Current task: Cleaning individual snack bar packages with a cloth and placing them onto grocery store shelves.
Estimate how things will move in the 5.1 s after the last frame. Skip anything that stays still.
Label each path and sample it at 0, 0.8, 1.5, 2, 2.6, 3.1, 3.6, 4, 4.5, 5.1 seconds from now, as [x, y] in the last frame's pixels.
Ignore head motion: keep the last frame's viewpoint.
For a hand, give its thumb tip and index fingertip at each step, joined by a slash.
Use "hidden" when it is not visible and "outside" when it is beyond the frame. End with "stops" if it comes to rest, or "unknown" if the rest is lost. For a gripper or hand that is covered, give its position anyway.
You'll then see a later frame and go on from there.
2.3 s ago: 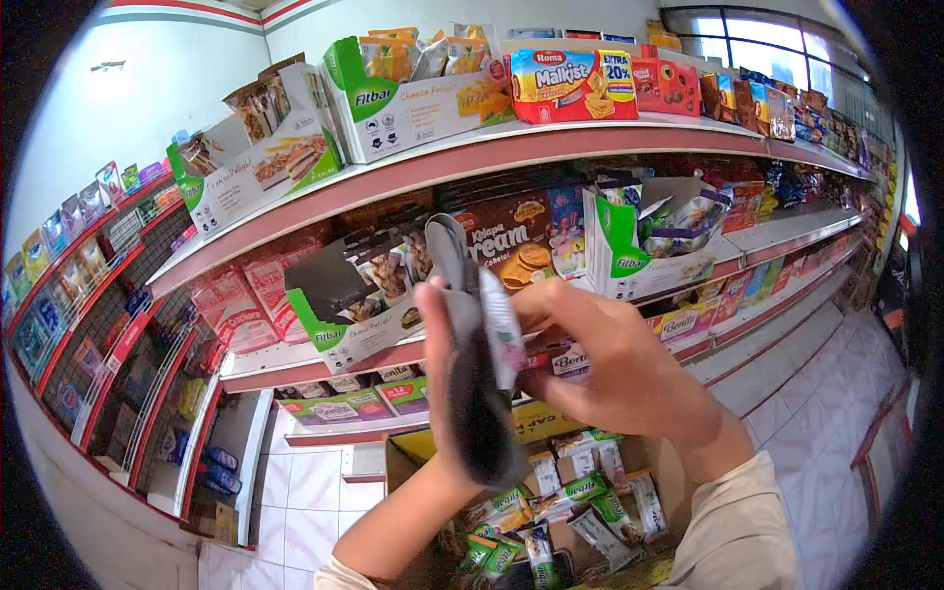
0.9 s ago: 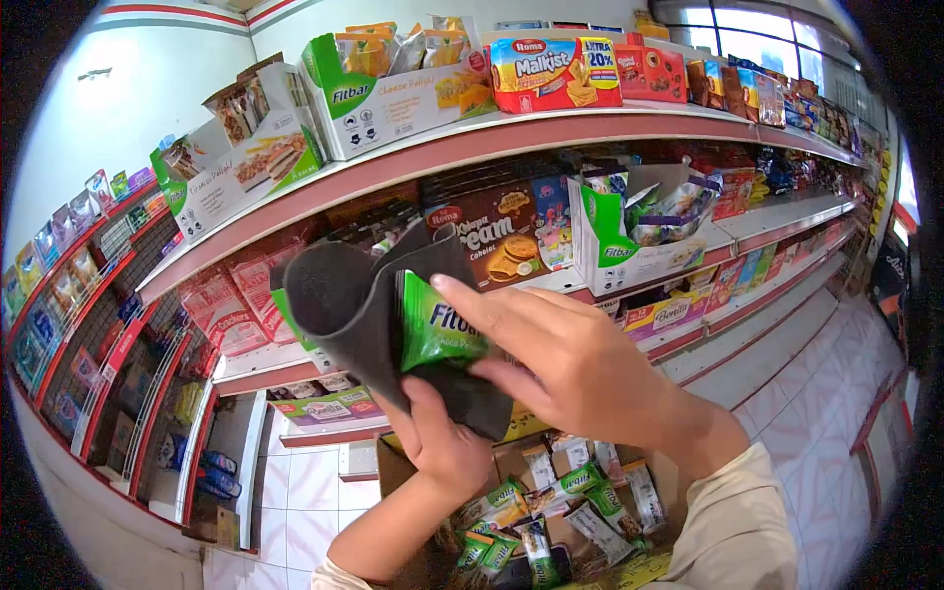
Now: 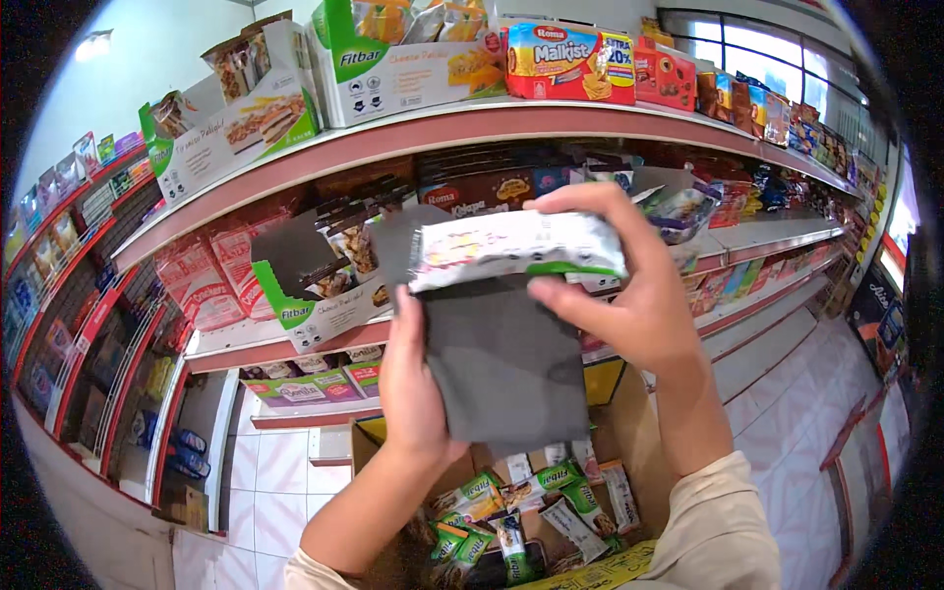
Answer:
dark gray cloth: [499, 361] [460, 352] [485, 361] [500, 329] [516, 402] [509, 399] [532, 319] [520, 344] stops
chocolate Fitbar snack bar: [516, 248] [438, 303] [471, 296] [510, 218] [286, 223] [277, 206] hidden hidden hidden hidden
left hand: [403, 291]/[455, 268] [391, 303]/[442, 269] [429, 296]/[475, 264] [460, 279]/[505, 272] [528, 344]/[544, 319] [524, 333]/[540, 313] [512, 305]/[537, 300] stops
right hand: [544, 291]/[544, 203] [516, 330]/[468, 287] [514, 329]/[470, 252] [519, 276]/[505, 158] [284, 239]/[282, 181] [263, 209]/[275, 148] [448, 483]/[446, 460] [535, 507]/[531, 485] [529, 513]/[502, 490] [555, 469]/[543, 443]

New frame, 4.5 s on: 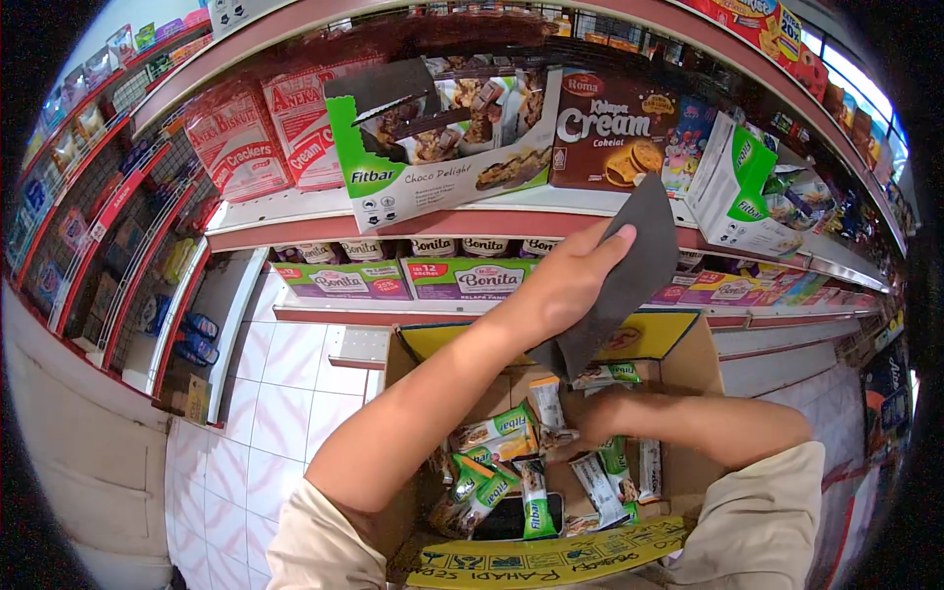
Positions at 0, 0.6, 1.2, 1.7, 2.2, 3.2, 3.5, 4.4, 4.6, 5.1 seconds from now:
dark gray cloth: [622, 283] [620, 286] [628, 266] [586, 273] [649, 187] [542, 178] [647, 218] [650, 233] [651, 234] [595, 199]
yellow cheese Fitbar snack bar: [547, 406] [547, 406] [547, 406] [594, 159] [686, 159] [598, 157] [683, 183] hidden hidden hidden
left hand: [632, 229]/[648, 234] [631, 231]/[644, 238] [628, 203]/[645, 209] [539, 157]/[617, 162] [644, 215]/[633, 184] [546, 212]/[551, 153] [657, 264]/[649, 211] [630, 216]/[634, 184] [630, 213]/[635, 185] [533, 149]/[554, 128]
right hand: [554, 461]/[530, 429] [588, 419]/[582, 388] [618, 431]/[611, 410] [641, 253]/[644, 181] [682, 207]/[699, 131] [653, 247]/[668, 162] [682, 227]/[711, 168] unknown

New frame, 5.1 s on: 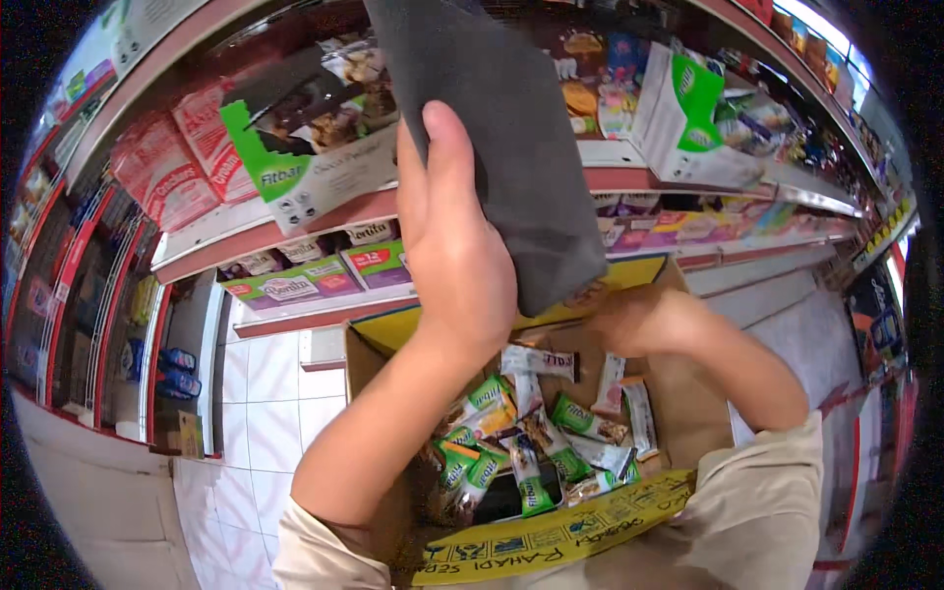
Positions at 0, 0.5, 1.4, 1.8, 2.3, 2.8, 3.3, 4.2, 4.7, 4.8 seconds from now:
dark gray cloth: [509, 155] [518, 171] [536, 110] [594, 182] [443, 128] [441, 128] [586, 176] [632, 285] stops
yellow cheese Fitbar snack bar: [609, 383] [616, 335] [614, 113] [668, 123] [571, 140] [556, 107] [680, 90] hidden hidden hidden
left hand: [422, 115]/[455, 89] [436, 123]/[471, 95] [523, 156]/[539, 128] [600, 222]/[596, 153] [416, 166]/[449, 130] [394, 176]/[467, 120] [604, 204]/[605, 175] [636, 282]/[645, 252] [628, 273]/[638, 252] [634, 263]/[639, 250]
right hand: [609, 338]/[606, 330] [599, 374]/[594, 368] [594, 153]/[622, 96] [640, 135]/[651, 88] [576, 199]/[588, 142] [557, 211]/[582, 112] [647, 127]/[645, 82] unknown

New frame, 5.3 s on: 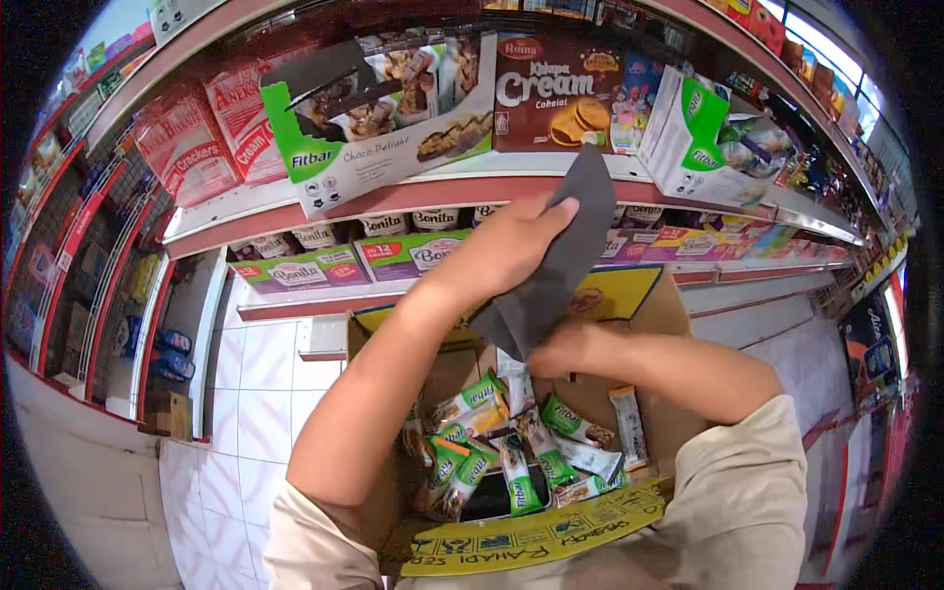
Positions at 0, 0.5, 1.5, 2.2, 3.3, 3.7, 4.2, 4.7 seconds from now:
dark gray cloth: [561, 258] [567, 170] [663, 228] [565, 189] [559, 269] [555, 326] [545, 326] [542, 332]
chocolate Fitbar snack bar with purple lettering: hidden [534, 346] [699, 132] [619, 181] [637, 108] outside [336, 64] [319, 84]
left hand: [572, 205]/[571, 224] [533, 145]/[562, 151] [597, 288]/[672, 211] [564, 198]/[579, 187] [578, 211]/[574, 211] [580, 299]/[560, 305] [568, 307]/[564, 299] [579, 302]/[567, 299]
right hand: [534, 377]/[531, 367] [558, 383]/[494, 290] [721, 144]/[705, 124] [620, 163]/[609, 148] [686, 88]/[662, 51] [421, 29]/[395, 13] [380, 40]/[309, 36] [357, 108]/[326, 71]

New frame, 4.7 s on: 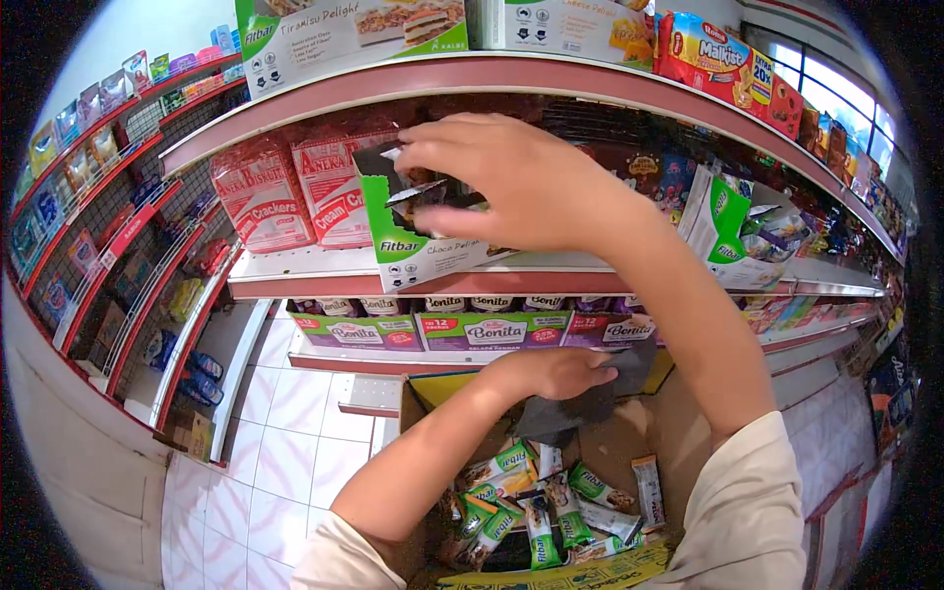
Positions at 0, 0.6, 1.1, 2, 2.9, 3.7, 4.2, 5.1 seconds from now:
dark gray cloth: [578, 401] [580, 402] [576, 393] [577, 395] [587, 276] [631, 274] [587, 265] [607, 286]
chocolate Fitbar snack bar with purple lettering: [413, 170] [427, 188] hidden hidden hidden hidden hidden hidden
chocolate Fitbar snack bar with handwriting: [608, 521] [608, 521] [608, 521] [608, 521] [622, 296] [685, 249] [638, 246] [653, 266]
left hand: [613, 376]/[602, 373] [616, 372]/[606, 371] [606, 359]/[594, 363] [606, 369]/[591, 368] [549, 223]/[596, 222] [640, 292]/[636, 268] [582, 256]/[592, 251] [598, 251]/[608, 248]
right hand: [444, 197]/[419, 159] [462, 195]/[450, 145] [598, 544]/[601, 523] [569, 504]/[570, 496] [605, 314]/[632, 284] [696, 259]/[705, 218] [624, 293]/[659, 230] [648, 285]/[679, 224]

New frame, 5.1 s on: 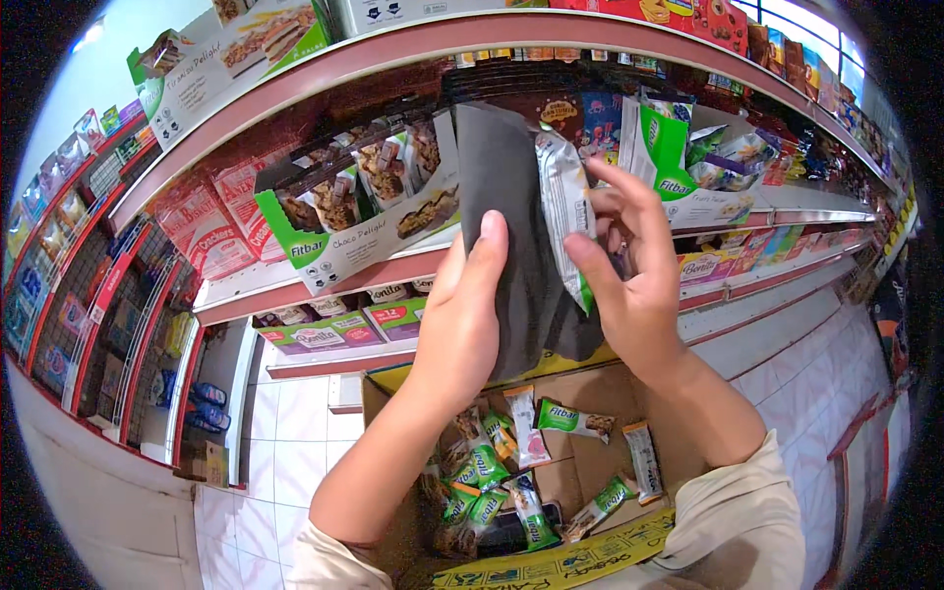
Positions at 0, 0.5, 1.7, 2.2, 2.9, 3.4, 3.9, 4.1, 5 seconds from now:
dark gray cloth: [516, 251] [532, 282] [509, 396] [523, 382] [533, 349] [489, 254] [444, 175] [528, 199] [426, 192]
tiramisu Fitbar snack bar: [478, 519] [478, 519] [478, 519] [478, 519] [468, 541] [523, 171] [527, 192] [589, 156] [514, 187]
left hand: [486, 216]/[518, 209] [505, 218]/[530, 229] [541, 349]/[531, 339] [546, 352]/[523, 350] [545, 321]/[534, 321] [392, 193]/[485, 173] [457, 237]/[500, 197] [537, 253]/[561, 224] [387, 233]/[453, 196]
right hand: [569, 241]/[593, 165] [570, 236]/[617, 160] [376, 324]/[349, 285] [528, 540]/[479, 535] [524, 503]/[506, 499] [562, 266]/[555, 154] [526, 260]/[541, 176] [570, 197]/[600, 141] [529, 256]/[551, 140]

